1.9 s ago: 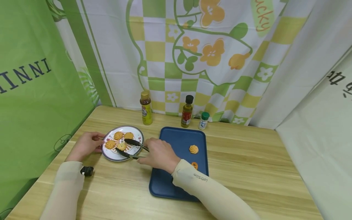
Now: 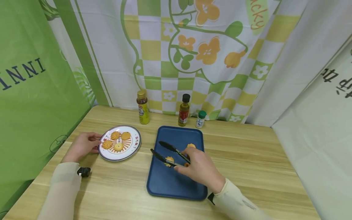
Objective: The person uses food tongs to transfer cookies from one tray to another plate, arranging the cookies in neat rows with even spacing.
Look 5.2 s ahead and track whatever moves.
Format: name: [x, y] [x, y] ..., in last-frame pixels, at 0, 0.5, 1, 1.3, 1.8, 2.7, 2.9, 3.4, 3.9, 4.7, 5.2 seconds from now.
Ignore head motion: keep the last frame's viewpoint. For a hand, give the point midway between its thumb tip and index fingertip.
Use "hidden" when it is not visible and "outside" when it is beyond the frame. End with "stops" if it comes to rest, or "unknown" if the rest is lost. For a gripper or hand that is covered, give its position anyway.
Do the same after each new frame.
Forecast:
black-tipped metal tongs: [173, 157] [190, 159] [205, 157] [206, 158] [206, 159] [195, 156] [192, 156] [178, 153] [162, 152] [141, 148] [141, 148]
swirled golden cookie: [191, 146] [191, 146] [191, 146] [191, 146] [191, 147] [180, 144] [177, 145] [164, 143] [147, 144] [128, 143] [128, 143]
right hand: [180, 160] [199, 162] [212, 162] [213, 164] [214, 164] [204, 160] [201, 159] [187, 158] [170, 155] [151, 152] [151, 152]

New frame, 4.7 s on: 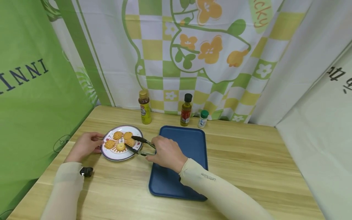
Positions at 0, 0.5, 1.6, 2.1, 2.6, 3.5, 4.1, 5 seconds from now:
black-tipped metal tongs: [143, 148] [143, 148] [152, 153] [165, 160] [179, 166] [189, 172] [184, 168] [147, 164]
flower-shaped golden cookie: [171, 161] [171, 161] [171, 161] [171, 161] [171, 161] [172, 161] [167, 157] [131, 155]
right hand: [153, 152] [152, 152] [162, 157] [174, 163] [188, 170] [198, 177] [193, 174] [159, 167]

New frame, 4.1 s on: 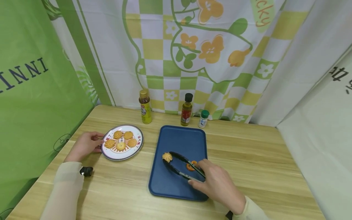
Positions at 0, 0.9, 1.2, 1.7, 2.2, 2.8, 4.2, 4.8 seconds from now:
black-tipped metal tongs: [184, 168] [147, 164] [136, 162] [125, 157] [127, 158] [127, 157] [171, 163] [188, 167]
flower-shaped golden cookie: [167, 157] [131, 155] [119, 153] [112, 150] stops
right hand: [193, 174] [159, 167] [147, 164] [136, 160] [136, 161] [138, 160] [181, 166] [198, 174]

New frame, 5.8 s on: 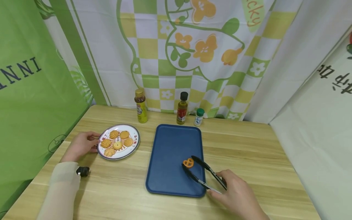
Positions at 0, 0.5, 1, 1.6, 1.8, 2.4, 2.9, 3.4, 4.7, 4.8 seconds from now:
black-tipped metal tongs: [205, 175] [205, 176] [194, 169] [175, 164] [164, 162] [139, 157] [134, 155] [135, 155] [165, 154] [170, 153]
pretzel-shaped cookie: [188, 163] [187, 163] [178, 157] [159, 154] [149, 152] [125, 150] [121, 149] stops
right hand: [213, 182] [213, 183] [203, 176] [184, 169] [175, 166] [151, 160] [145, 159] [145, 157] [175, 158] [179, 157]

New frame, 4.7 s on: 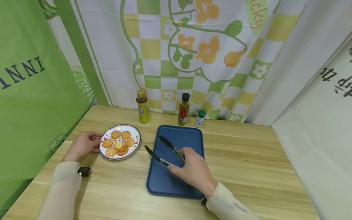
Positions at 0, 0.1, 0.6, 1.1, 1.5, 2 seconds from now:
black-tipped metal tongs: [167, 155] [172, 153] [204, 147] [223, 150] [231, 153] [235, 152]
right hand: [176, 159] [180, 158] [210, 153] [229, 156] [236, 157] [241, 157]

